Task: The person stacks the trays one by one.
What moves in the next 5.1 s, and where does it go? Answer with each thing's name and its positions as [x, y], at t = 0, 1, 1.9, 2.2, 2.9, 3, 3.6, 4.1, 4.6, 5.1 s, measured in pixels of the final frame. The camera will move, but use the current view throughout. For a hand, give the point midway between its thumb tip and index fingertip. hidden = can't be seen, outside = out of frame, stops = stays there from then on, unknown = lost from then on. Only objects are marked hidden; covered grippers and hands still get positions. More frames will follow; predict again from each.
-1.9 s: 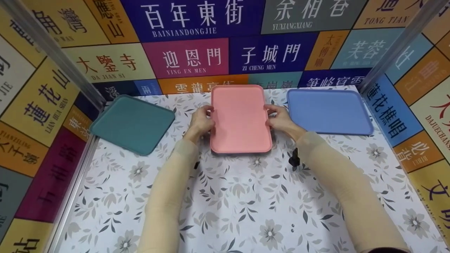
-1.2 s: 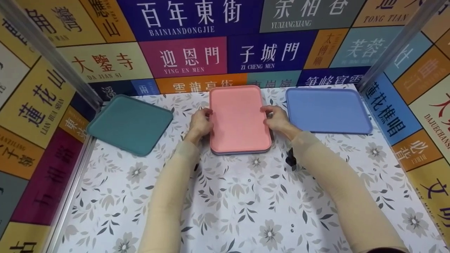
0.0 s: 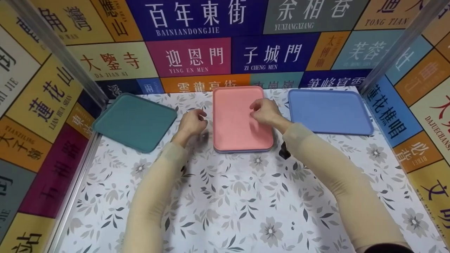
teal green tray: [135, 122] [135, 122] [135, 122] [134, 121] [135, 124] [135, 124] [139, 127] [146, 129] [154, 129] [169, 123]
left hand: [210, 116] [139, 125] [117, 133] [118, 133] [117, 135] [118, 136] [119, 137] [122, 137] [129, 133] [143, 124]
right hand: [255, 108] [199, 110] [177, 112] [172, 113] [176, 114] [177, 115] [177, 116] [176, 114] [182, 113] [198, 110]

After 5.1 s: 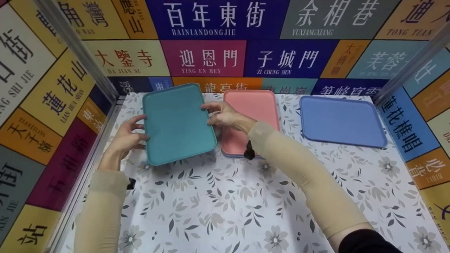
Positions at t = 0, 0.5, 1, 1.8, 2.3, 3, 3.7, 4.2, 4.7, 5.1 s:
teal green tray: [179, 124] [201, 118] [224, 115] [251, 118] [252, 121] stops
left hand: [153, 123] [174, 116] [199, 112] [226, 112] [229, 116] [234, 116] [279, 111] [301, 114] [306, 116] [312, 117]
right hand: [209, 112] [232, 110] [255, 111] [280, 115] [281, 119] [285, 121] [318, 115] [350, 112] [377, 114] [380, 118]

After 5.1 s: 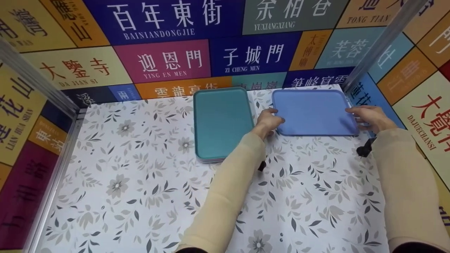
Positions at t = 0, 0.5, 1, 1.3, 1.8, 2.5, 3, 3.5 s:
blue tray: [314, 112] [314, 113] [315, 112] [312, 108] [304, 105] [275, 110] [257, 113] [250, 104]
left hand: [284, 112] [282, 113] [279, 112] [277, 109] [266, 108] [235, 114] [218, 118] [217, 116]
right hand: [349, 106] [354, 111] [356, 115] [355, 109] [347, 103] [321, 107] [307, 109] [294, 113]

